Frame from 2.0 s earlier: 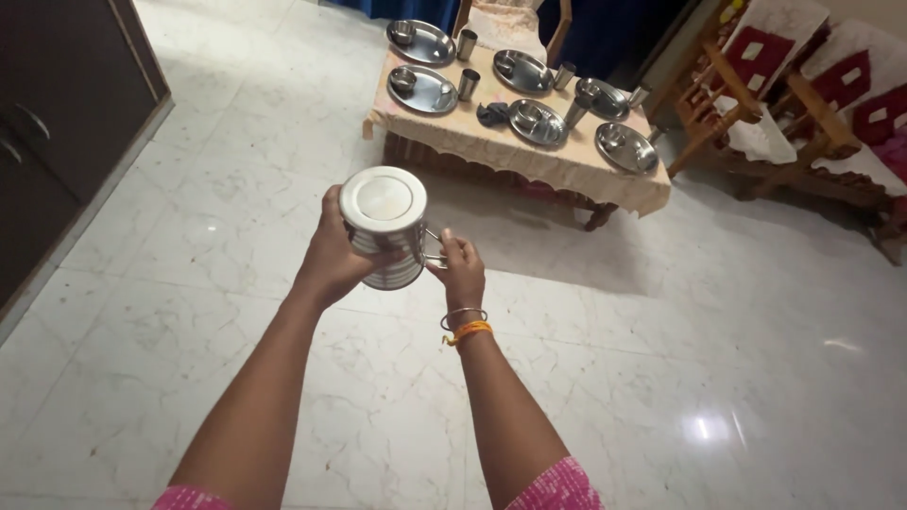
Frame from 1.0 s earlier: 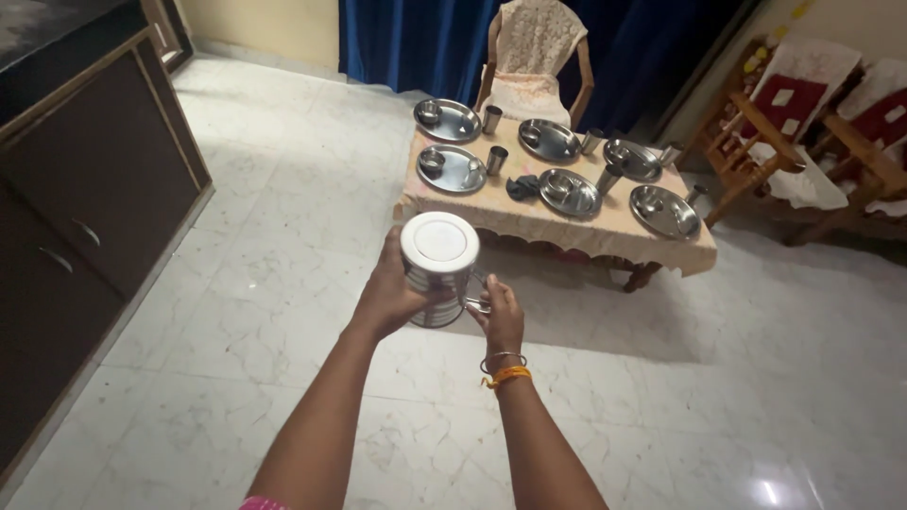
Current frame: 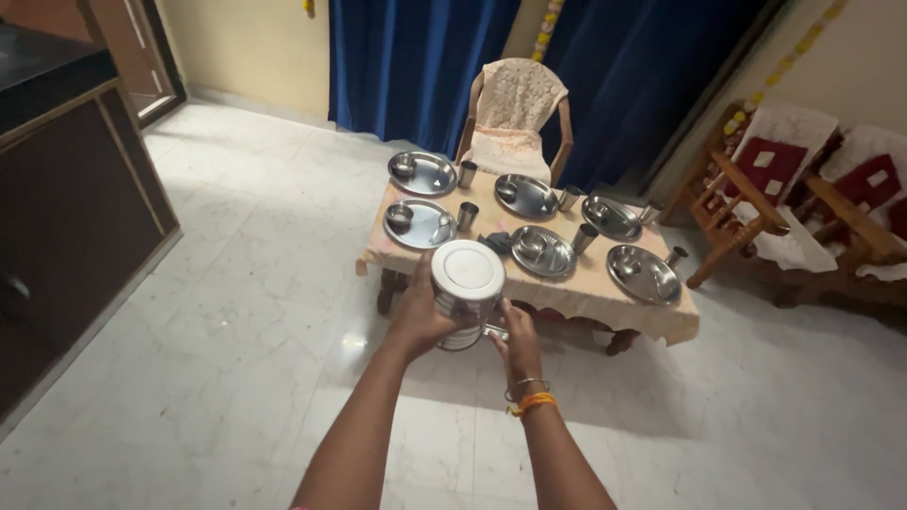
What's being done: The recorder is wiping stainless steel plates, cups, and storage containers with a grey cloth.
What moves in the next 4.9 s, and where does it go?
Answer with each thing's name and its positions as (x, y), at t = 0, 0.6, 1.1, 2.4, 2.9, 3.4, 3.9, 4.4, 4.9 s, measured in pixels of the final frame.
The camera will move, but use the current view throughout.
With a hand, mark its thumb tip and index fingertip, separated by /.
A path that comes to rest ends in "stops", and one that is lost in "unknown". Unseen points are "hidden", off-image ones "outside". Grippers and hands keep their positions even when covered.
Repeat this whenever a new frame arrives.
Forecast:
stainless steel jug with handle: (466, 293) (491, 208) (526, 172) (521, 135) (515, 131) (482, 157) (480, 158) (476, 169) (476, 169)
left hand: (480, 322)/(427, 245) (499, 231)/(468, 167) (537, 181)/(507, 136) (537, 136)/(507, 110) (537, 125)/(504, 111) (507, 140)/(472, 140) (492, 158)/(460, 158) (487, 167)/(458, 170) (487, 167)/(458, 170)
right hand: (509, 302)/(503, 304) (523, 219)/(516, 223) (552, 183)/(543, 189) (538, 142)/(532, 151) (532, 135)/(526, 141) (507, 163)/(497, 168) (485, 196)/(485, 198) (492, 222)/(481, 207) (500, 218)/(483, 210)

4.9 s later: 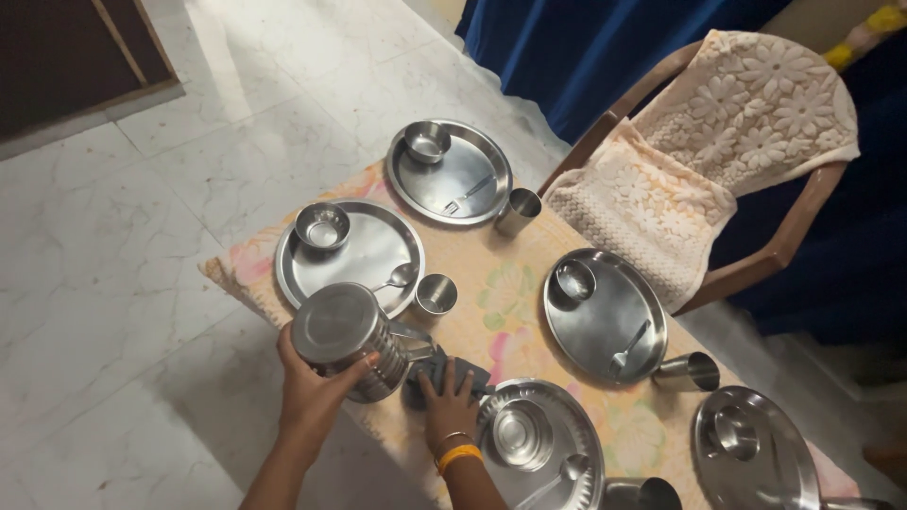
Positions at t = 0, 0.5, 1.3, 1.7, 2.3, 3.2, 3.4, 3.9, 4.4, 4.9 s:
stainless steel jug with handle: (350, 340) (332, 351) (292, 413) (399, 389) (536, 346) (393, 279) (401, 268) (440, 283) (459, 246) (427, 230)
grey cloth: (445, 381) (440, 377) outside (412, 427) (709, 378) (776, 350) (623, 330) (689, 365) (572, 411) (631, 267)
left hand: (373, 359)/(307, 316) (359, 371)/(273, 325) (358, 423)/(349, 340) (459, 395)/(371, 283) (577, 368)/(509, 246) (339, 270)/(292, 238) (390, 264)/(344, 205) (421, 280)/(433, 236) (385, 243)/(410, 220) (414, 243)/(370, 173)
right hand: (438, 413)/(421, 371) (469, 391)/(456, 351) (334, 479)/(284, 380) (420, 360)/(423, 278) (579, 314)/(586, 248) (700, 286)/(729, 219) (575, 289)/(579, 223) (524, 302)/(538, 220) (555, 269)/(521, 226) (544, 243)/(566, 171)

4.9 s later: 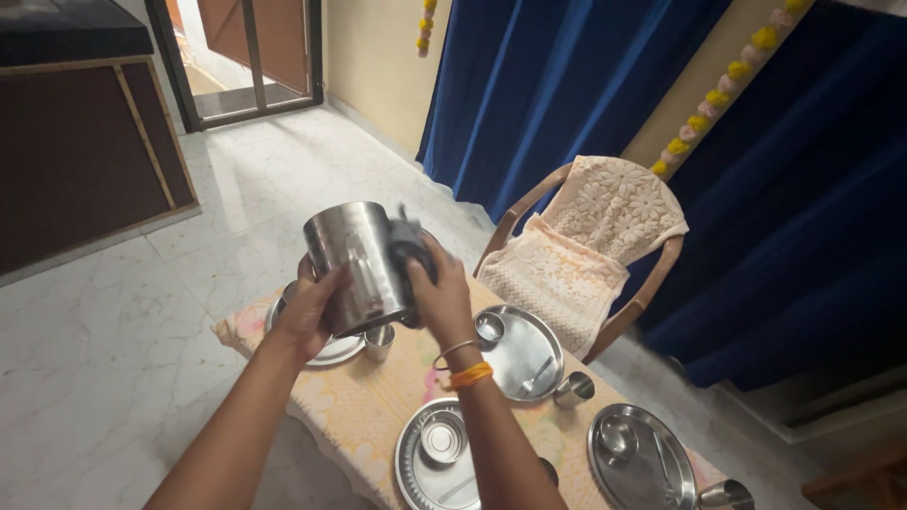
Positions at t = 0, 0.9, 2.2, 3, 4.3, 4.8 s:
stainless steel jug with handle: (357, 266) (387, 257) (413, 239) (364, 238) (348, 225) (417, 258)
grey cloth: (411, 255) (439, 267) (430, 312) (425, 250) (432, 267) (428, 269)
left hand: (347, 266)/(331, 243) (347, 232)/(365, 216) (348, 246)/(364, 226) (375, 298)/(378, 293) (332, 282)/(334, 267) (365, 289)/(376, 284)
right hand: (407, 266)/(415, 234) (441, 260)/(437, 247) (461, 251)/(427, 242) (429, 245)/(438, 220) (453, 256)/(449, 226) (413, 276)/(420, 256)

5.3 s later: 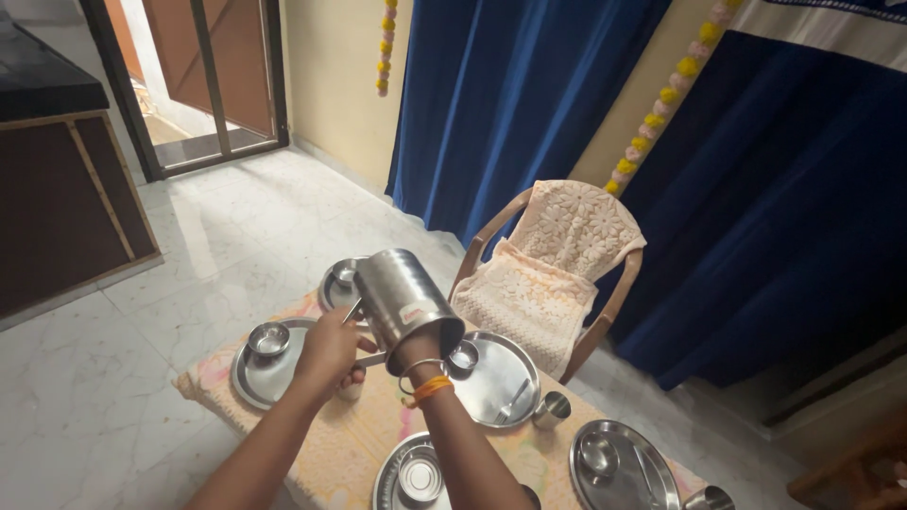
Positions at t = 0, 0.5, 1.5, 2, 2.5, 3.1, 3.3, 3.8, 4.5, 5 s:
stainless steel jug with handle: (405, 305) (355, 273) (375, 282) (408, 299) (382, 290) (415, 301) (388, 287) (422, 316) (374, 280) (353, 286)
grey cloth: (397, 299) (393, 301) (397, 298) (403, 296) (410, 295) (402, 316) (400, 322) (403, 330) (407, 342) (404, 363)
left hand: (350, 324)/(366, 318) (323, 313)/(339, 308) (331, 310)/(345, 312) (351, 318)/(365, 313) (344, 314)/(349, 319) (357, 319)/(370, 320) (340, 318)/(350, 321) (364, 320)/(375, 331) (336, 301)/(342, 299) (343, 348)/(347, 319)
right hand: (397, 313)/(402, 301) (421, 283)/(425, 272) (393, 297)/(391, 286) (406, 324)/(403, 312) (377, 312)/(389, 273) (390, 314)/(394, 288) (391, 305)/(403, 275) (386, 317)/(388, 308) (405, 294)/(400, 300) (416, 318)/(399, 306)

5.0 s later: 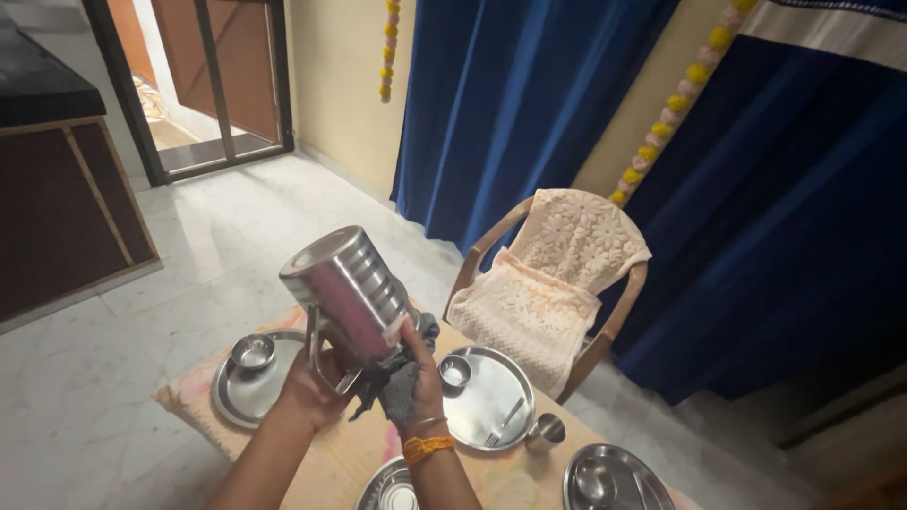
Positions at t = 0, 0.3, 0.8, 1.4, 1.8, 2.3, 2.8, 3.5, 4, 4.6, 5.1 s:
stainless steel jug with handle: (349, 293) (345, 285) (312, 312) (342, 314) (328, 298) (373, 346) (368, 286) (345, 308) (344, 337) (350, 323) (351, 333)
grey cloth: (397, 371) (385, 377) (448, 306) (403, 280) (368, 309) (402, 268) (382, 368) (389, 381) (404, 372) (389, 322) (390, 321)
left hand: (337, 355)/(343, 327) (297, 306)/(323, 304) (296, 290)/(296, 289) (293, 261)/(322, 289) (273, 255)/(320, 282) (343, 276)/(336, 314) (304, 231)/(303, 290) (337, 271)/(313, 307) (296, 282)/(289, 338) (316, 279)/(326, 302) (330, 282)/(335, 293)
right hand: (410, 327)/(393, 314) (399, 329)/(377, 327) (441, 293)/(461, 277) (371, 316)/(367, 273) (329, 347)/(311, 308) (391, 268)/(397, 245) (398, 320)/(359, 315) (425, 313)/(411, 304) (419, 330)/(420, 303) (368, 359)/(376, 305) (350, 367)/(364, 310)

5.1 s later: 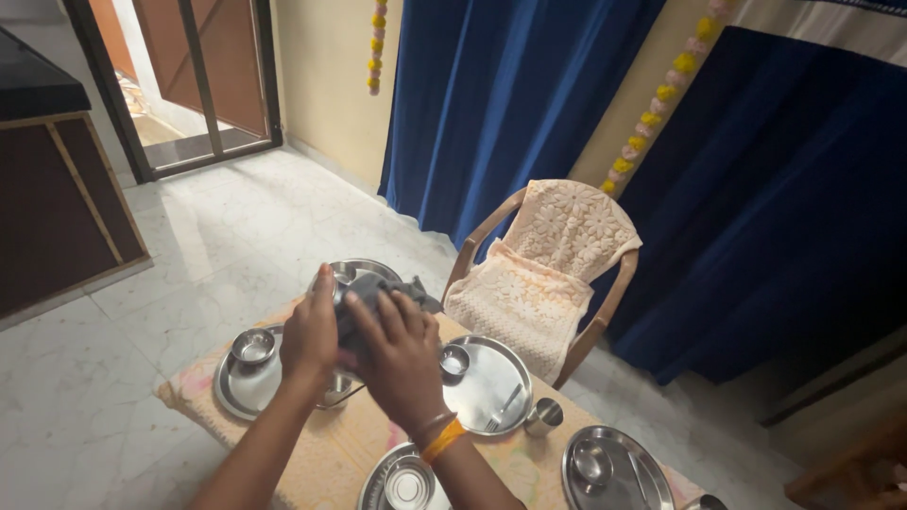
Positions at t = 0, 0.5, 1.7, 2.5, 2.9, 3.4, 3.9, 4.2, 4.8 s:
stainless steel jug with handle: (344, 319) (360, 354) (362, 304) (347, 297) (360, 314) (355, 313) (353, 318) (340, 345) (390, 360)
grey cloth: (383, 305) (378, 305) (394, 384) (411, 320) (401, 344) (402, 342) (420, 341) (381, 363) hidden
left hand: (322, 268)/(328, 280) (352, 275)/(341, 325) (325, 259)/(310, 299) (387, 348)/(355, 349) (381, 360)/(358, 301) (368, 375)/(304, 304) (356, 375)/(332, 283) (352, 390)/(358, 302) (372, 407)/(416, 338)
right hand: (344, 351)/(356, 294) (364, 305)/(378, 256) (425, 312)/(415, 298) (419, 273)/(421, 256) (400, 324)/(419, 284) (400, 330)/(429, 294) (407, 329)/(455, 298) (386, 335)/(409, 325) (368, 389)/(361, 354)

